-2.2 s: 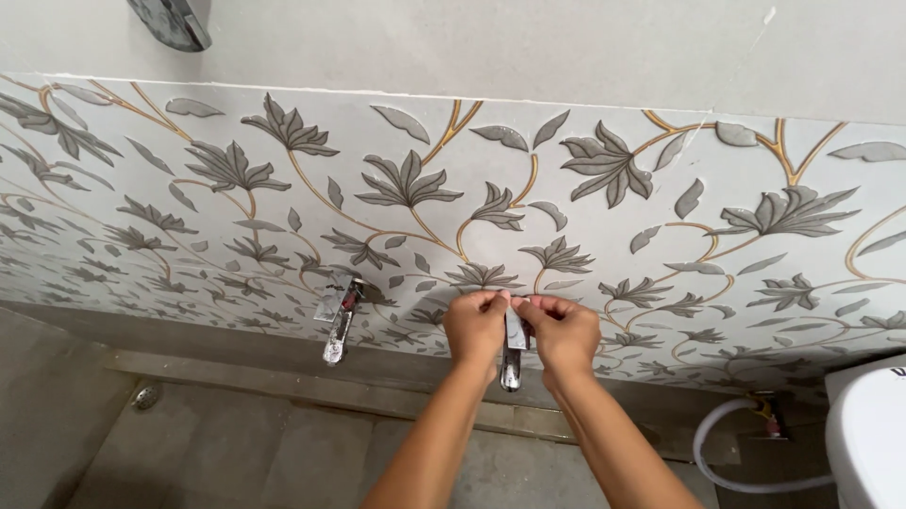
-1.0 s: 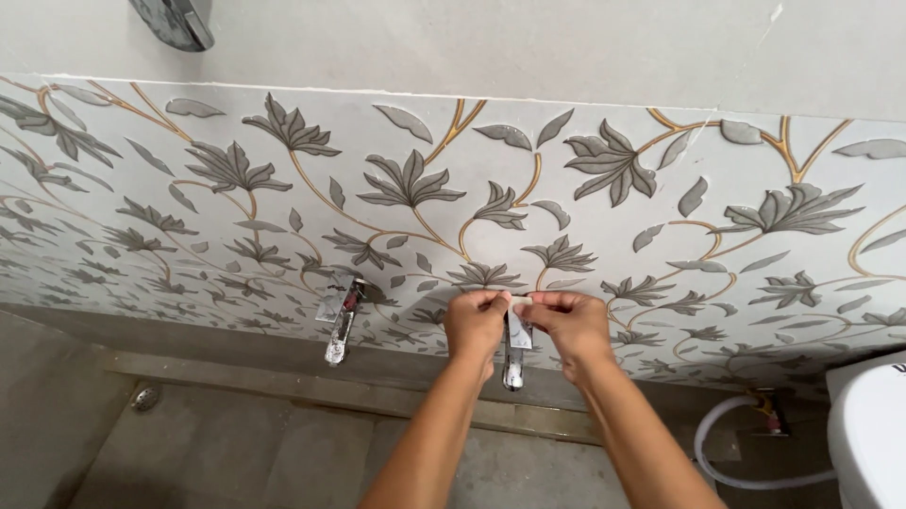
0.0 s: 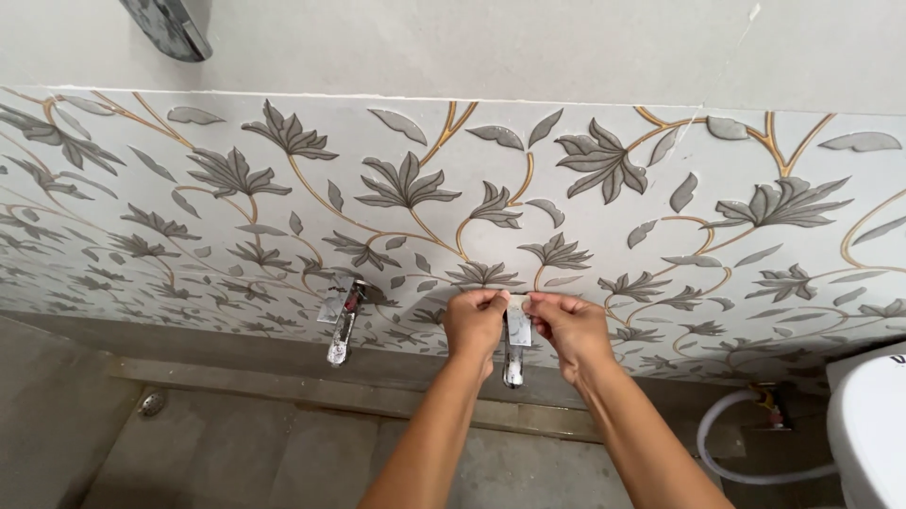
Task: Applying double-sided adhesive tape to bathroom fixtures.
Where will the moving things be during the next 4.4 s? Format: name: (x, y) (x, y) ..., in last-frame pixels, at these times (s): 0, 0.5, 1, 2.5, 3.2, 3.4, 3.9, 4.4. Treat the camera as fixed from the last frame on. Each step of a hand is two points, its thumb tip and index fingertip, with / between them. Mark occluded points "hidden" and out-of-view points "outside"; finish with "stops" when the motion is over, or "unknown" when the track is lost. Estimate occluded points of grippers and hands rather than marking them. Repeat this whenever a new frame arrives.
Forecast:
left hand: (507, 294)/(506, 297) (510, 301)/(508, 297) (507, 298)/(502, 298) (496, 294)/(505, 312) (497, 300)/(503, 306) (509, 311)/(510, 301) (517, 296)/(507, 295) (507, 316)/(505, 296)

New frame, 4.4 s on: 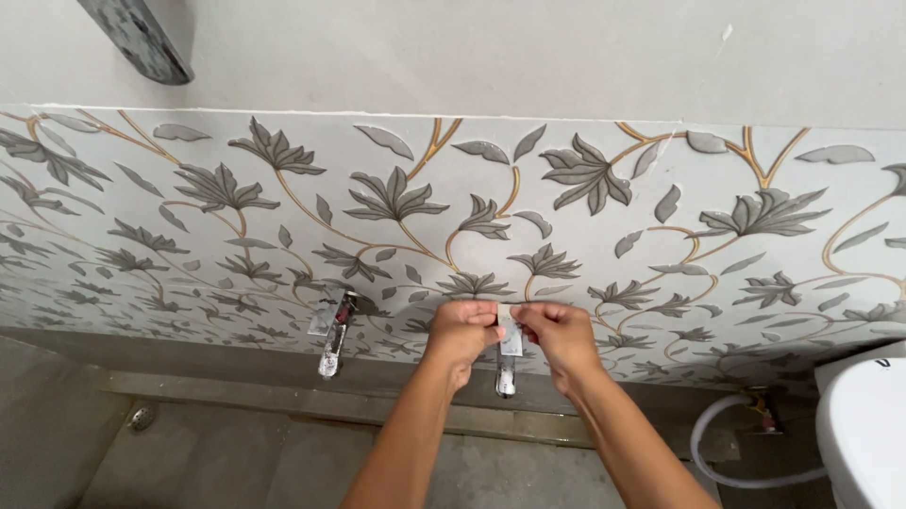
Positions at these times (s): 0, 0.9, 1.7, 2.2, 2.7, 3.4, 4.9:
left hand: (503, 328)/(500, 308) (506, 331)/(502, 307) (504, 323)/(501, 304) (503, 311)/(506, 299) (499, 290)/(490, 294) (503, 306)/(498, 303) (508, 312)/(504, 307)

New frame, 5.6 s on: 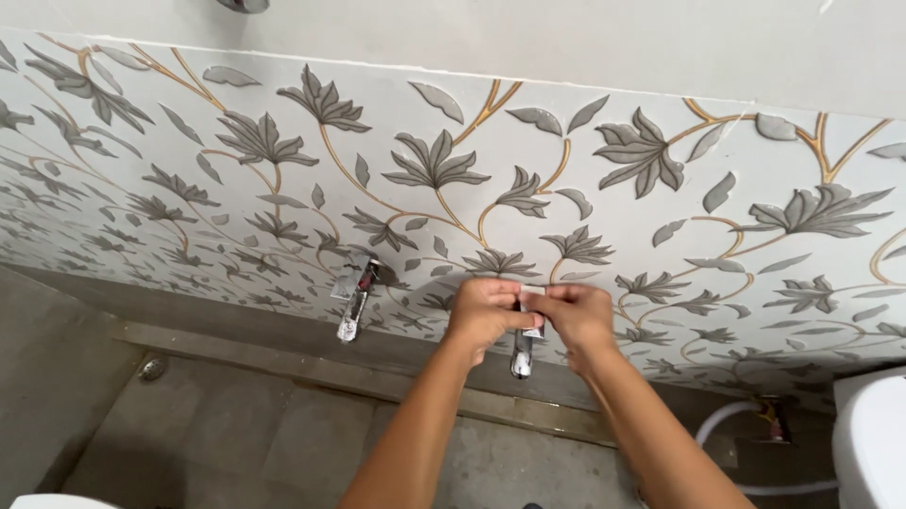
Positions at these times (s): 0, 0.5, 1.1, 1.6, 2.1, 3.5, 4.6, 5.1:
left hand: (536, 322)/(519, 290) (523, 356)/(527, 292) (526, 305)/(535, 295) (512, 333)/(517, 351) (523, 328)/(531, 336) (524, 336)/(522, 344) (518, 327)/(519, 351) (519, 332)/(517, 361)
right hand: (524, 295)/(534, 299) (534, 302)/(542, 307) (530, 325)/(534, 308) (522, 331)/(520, 343) (526, 344)/(523, 345) (531, 342)/(528, 344) (524, 353)/(521, 342) (533, 346)/(529, 342)

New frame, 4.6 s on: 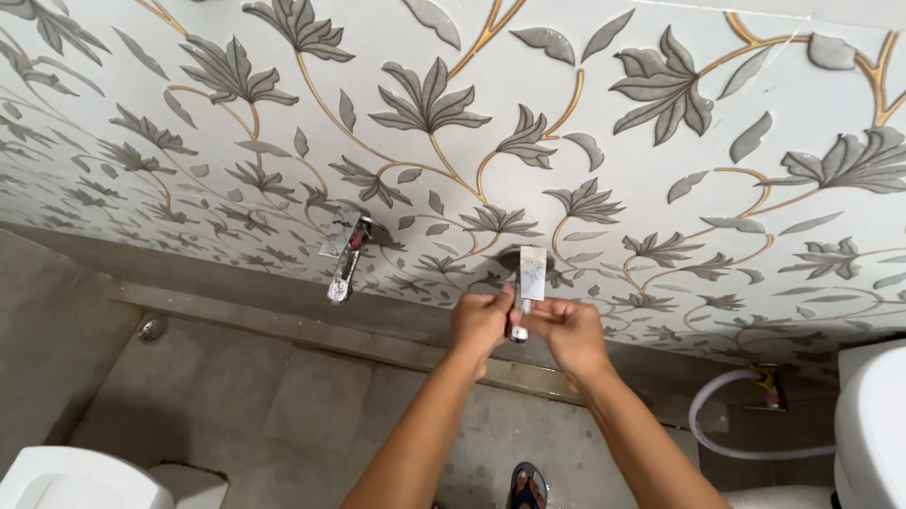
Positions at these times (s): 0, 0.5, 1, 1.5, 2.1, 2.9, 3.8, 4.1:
left hand: (513, 292)/(514, 317) (515, 297)/(511, 327) (477, 295)/(486, 314) (516, 305)/(507, 311) (515, 282)/(512, 276) (519, 290)/(512, 299) (564, 276)/(553, 306) (483, 295)/(498, 306)
right hand: (518, 318)/(516, 307) (528, 312)/(524, 307) (519, 302)/(502, 313) (530, 337)/(527, 326) (547, 307)/(525, 272) (547, 318)/(543, 314) (519, 323)/(506, 329) (522, 331)/(508, 333)

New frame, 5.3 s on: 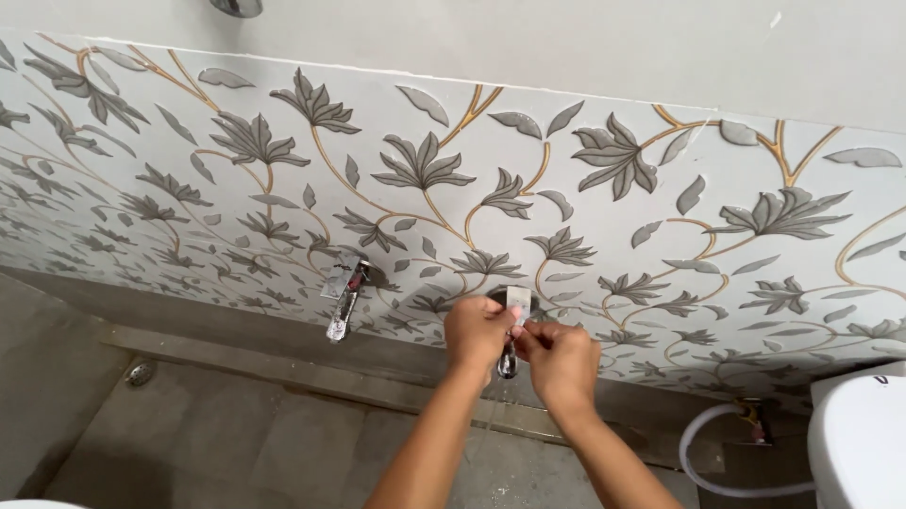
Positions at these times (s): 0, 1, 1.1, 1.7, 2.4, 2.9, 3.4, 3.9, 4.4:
left hand: (518, 310)/(511, 318) (519, 318)/(513, 313) (516, 309)/(514, 311) (494, 337)/(503, 344) (498, 335)/(508, 342) (507, 339)/(519, 342) (514, 336)/(514, 332) (519, 342)/(520, 331) (520, 344)/(523, 332)
right hand: (522, 331)/(527, 330) (530, 312)/(532, 318) (533, 312)/(536, 319) (512, 340)/(512, 356) (513, 333)/(519, 351) (523, 341)/(514, 354) (524, 342)/(511, 345) (518, 351)/(514, 342) (518, 346)/(514, 336)

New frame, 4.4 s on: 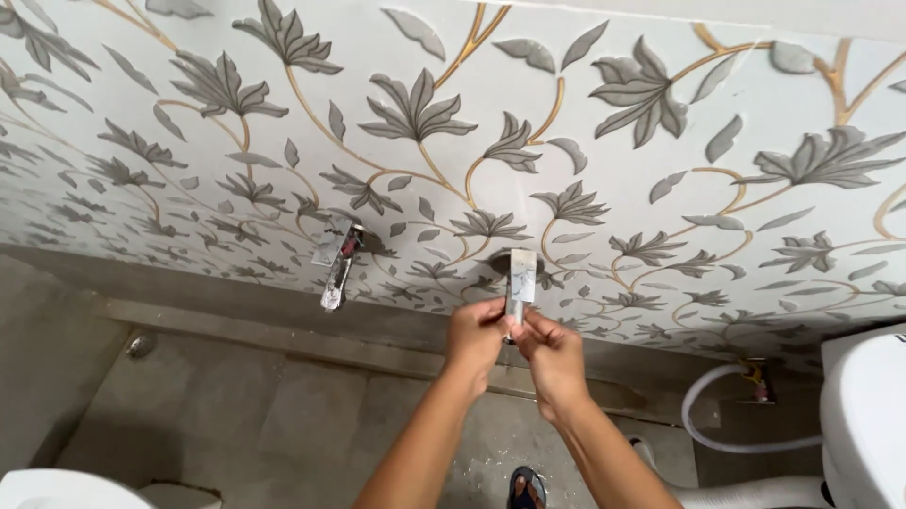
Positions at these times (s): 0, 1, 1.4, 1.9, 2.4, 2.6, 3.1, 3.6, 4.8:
left hand: (513, 316)/(516, 304) (510, 300)/(509, 307) (510, 305)/(510, 307) (520, 301)/(518, 297) (519, 312)/(521, 295) (513, 296)/(516, 297) (513, 307)/(516, 301) (518, 337)/(512, 299) (515, 339)/(511, 317)
right hand: (511, 318)/(507, 308) (524, 312)/(521, 313) (519, 314)/(516, 316) (527, 314)/(523, 311) (520, 310)/(519, 298) (519, 303)/(515, 303) (521, 316)/(519, 310) (525, 325)/(517, 312) (522, 313)/(525, 312)

